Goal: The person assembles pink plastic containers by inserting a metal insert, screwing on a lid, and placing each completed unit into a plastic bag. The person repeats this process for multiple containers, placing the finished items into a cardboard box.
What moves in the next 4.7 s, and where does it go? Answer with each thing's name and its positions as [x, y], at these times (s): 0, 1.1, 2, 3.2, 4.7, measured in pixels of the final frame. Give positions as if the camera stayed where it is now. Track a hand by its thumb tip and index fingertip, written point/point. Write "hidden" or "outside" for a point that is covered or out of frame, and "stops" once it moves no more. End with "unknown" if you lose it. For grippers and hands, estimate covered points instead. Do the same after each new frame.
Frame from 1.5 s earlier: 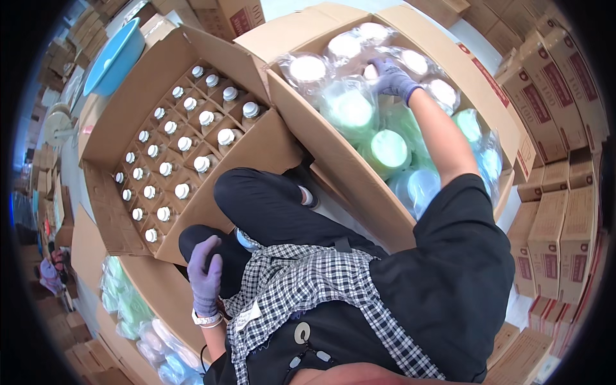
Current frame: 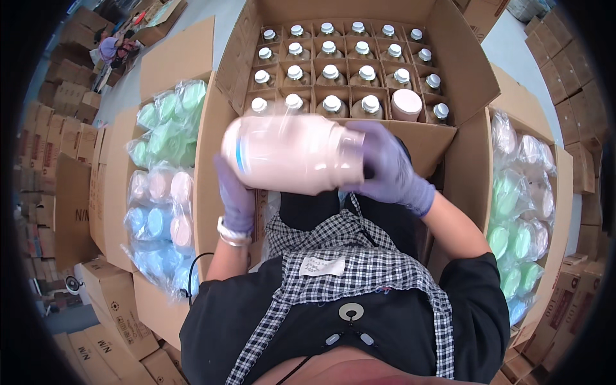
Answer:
pink thermos shell with handle: [294, 154] [429, 107] [345, 197] [303, 214] [297, 210]
pink threaded base with black center: [230, 149] [283, 75] stops
silver thermos liner with white stopper: [332, 108] [336, 108] [293, 225] [325, 209] [330, 203]
left hand: [221, 158]/[247, 139] [341, 116]/[330, 96] [283, 249]/[272, 200] [304, 210]/[303, 173] [309, 209]/[297, 169]
right hand: [346, 177]/[339, 143] [479, 137]/[475, 122] [392, 159]/[386, 147] [320, 251]/[331, 180] [311, 241]/[322, 178]

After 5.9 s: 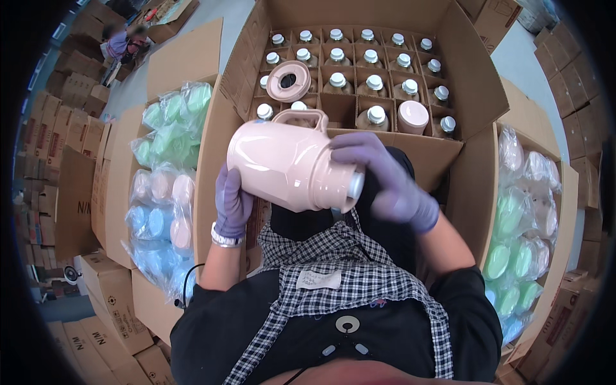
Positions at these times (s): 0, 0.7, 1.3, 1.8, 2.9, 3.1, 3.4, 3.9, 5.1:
pink thermos shell with handle: [289, 166] [282, 158] [342, 192] stops
pink cup-shaped cap: [412, 116] [354, 164] [342, 240] stops
pink threaded base with black center: [288, 81] [288, 81] [289, 79] [302, 59] [295, 94] [311, 108] [291, 94] [299, 102] [292, 89]
silver thermos liner with white stopper: [354, 185] [349, 174] [344, 166] stops
left hand: [225, 167]/[246, 149] [235, 181]/[239, 167] [326, 93]/[311, 76] [282, 65]/[298, 58] [295, 139]/[292, 102] [311, 151]/[292, 99] [273, 119]/[288, 99] [284, 127]/[305, 109] [271, 126]/[292, 105]
right hand: [353, 206]/[336, 158] [345, 187]/[359, 138] [357, 196]/[360, 172] [346, 92]/[352, 78] [330, 102]/[337, 61] [308, 112]/[314, 102] [310, 97]/[331, 59] [326, 125]/[297, 83] [310, 119]/[299, 53]

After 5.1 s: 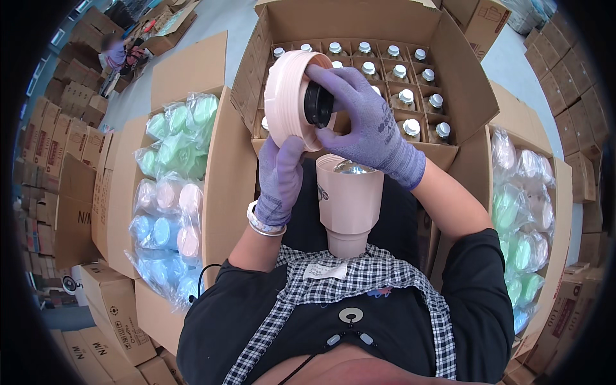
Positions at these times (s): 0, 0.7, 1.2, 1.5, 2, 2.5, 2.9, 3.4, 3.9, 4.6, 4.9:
pink thermos shell with handle: [349, 200] [349, 200] [349, 200] [349, 200] [349, 200] [349, 200] [349, 200] [349, 200] [350, 205] [351, 215] [348, 207]
pink threaded base with black center: [301, 101] [307, 109] [305, 114] [310, 122] [297, 106] [300, 120] [289, 105] [304, 101] [351, 158] [350, 168] [348, 162]
left hand: [288, 133]/[303, 115] [310, 150]/[306, 121] [295, 136]/[307, 126] [291, 122]/[313, 122] [308, 145]/[308, 121] [295, 146]/[310, 130] [284, 142]/[294, 123] [292, 138]/[302, 118] [334, 176]/[342, 148] [357, 194]/[354, 169] [327, 158]/[342, 158]
right hand: [322, 128]/[313, 68] [312, 117]/[320, 113] [325, 133]/[298, 108] [330, 143]/[300, 140] [310, 125]/[319, 82] [328, 140]/[293, 116] [333, 113]/[335, 65] [331, 121]/[336, 78] [374, 168]/[358, 139] [369, 154]/[351, 160] [373, 147]/[353, 151]

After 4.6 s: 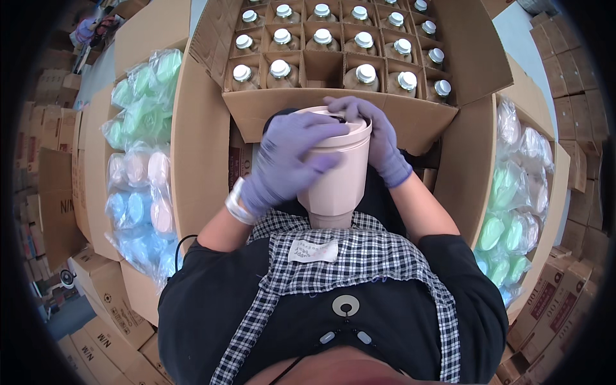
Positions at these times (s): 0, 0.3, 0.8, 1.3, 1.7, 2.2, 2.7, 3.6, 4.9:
pink thermos shell with handle: [335, 181] [331, 171] [336, 178] [323, 174] [334, 180] [334, 179] [336, 182] [337, 167] [337, 167]
pink threaded base with black center: [335, 126] [333, 118] [338, 128] [321, 123] [334, 129] [335, 126] [335, 129] [339, 105] [280, 39]
left hand: [343, 162]/[339, 129] [305, 116]/[324, 113] [315, 119]/[324, 126] [296, 105]/[318, 118] [291, 109]/[324, 123] [316, 144]/[322, 128] [296, 105]/[311, 124] [325, 91]/[330, 101] [237, 58]/[295, 24]
right hand: [358, 109]/[335, 115] [363, 100]/[338, 104] [368, 115]/[345, 117] [353, 113]/[338, 108] [355, 136]/[352, 132] [364, 111]/[351, 127] [346, 141]/[347, 135] [371, 88]/[349, 103] [277, 44]/outside

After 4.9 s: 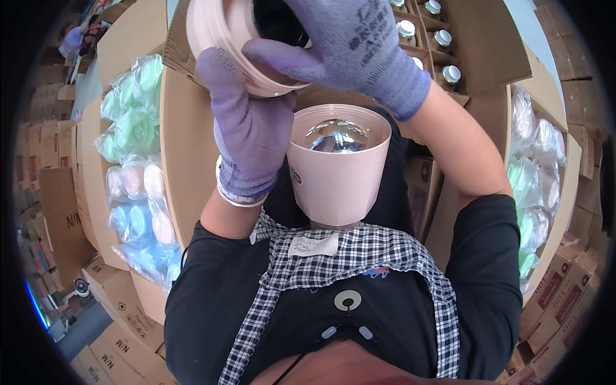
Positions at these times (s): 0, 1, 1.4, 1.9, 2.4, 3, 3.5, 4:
pink thermos shell with handle: [339, 175] [339, 175] [332, 191] [340, 201] [334, 188] [311, 172] [274, 169] [218, 145]
pink cup-shaped cap: [335, 226] [335, 226] [337, 229] [336, 233] [334, 237] [353, 221] [357, 200] [383, 51]
pink threaded base with black center: [255, 40] [335, 118] [326, 125] [333, 139] [324, 108] [397, 32] stops
silver thermos liner with white stopper: [338, 138] hidden hidden hidden hidden hidden hidden [242, 124]
left hand: [197, 82]/[268, 21] [303, 161]/[331, 116] [298, 150]/[309, 145] [334, 189]/[335, 155] [298, 157]/[314, 82] [272, 181]/[270, 165] [212, 175]/[229, 142] [170, 165]/[185, 140]
right hand: [248, 51]/outside [368, 148]/[350, 109] [358, 160]/[343, 133] [377, 128]/[351, 140] [369, 159]/[352, 131] [454, 76]/[451, 55] [321, 258]/[396, 138] [376, 79]/[401, 22]

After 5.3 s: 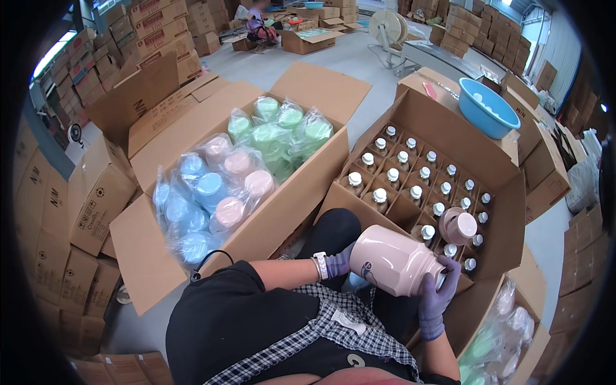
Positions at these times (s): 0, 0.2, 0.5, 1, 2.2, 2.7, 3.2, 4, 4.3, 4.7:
pink thermos shell with handle: [393, 262] [389, 257] [380, 263] [364, 269] [356, 233] [361, 236] [379, 198] [376, 217] [383, 282] [391, 269]
pink cup-shaped cap: [463, 226] [463, 226] [463, 226] [463, 226] [463, 226] [463, 226] [463, 226] [403, 254] [358, 308] [368, 298]
pink threaded base with black center: [452, 224] [452, 224] [452, 224] [452, 224] [452, 224] [452, 224] [452, 224] [452, 224] [458, 225] [461, 212]
silver thermos liner with white stopper: [439, 279] [435, 279] [428, 282] [412, 288] [388, 231] [381, 228] [418, 212] [402, 249] [394, 265] [401, 249]
left hand: [365, 242]/[378, 240] [364, 237]/[379, 238] [357, 244]/[373, 246] [352, 273]/[374, 271] [368, 274]/[375, 215] [375, 269]/[390, 222] [345, 199]/[356, 189] [350, 228]/[352, 206] [371, 282]/[381, 254] [389, 262]/[397, 207]
right hand: [426, 279]/[440, 262] [423, 278]/[437, 261] [412, 283]/[425, 264] [395, 282]/[407, 263] [369, 230]/[372, 201] [375, 235]/[370, 211] [438, 215]/[451, 187] [392, 271]/[413, 238] [444, 238]/[451, 228] [456, 224]/[460, 219]

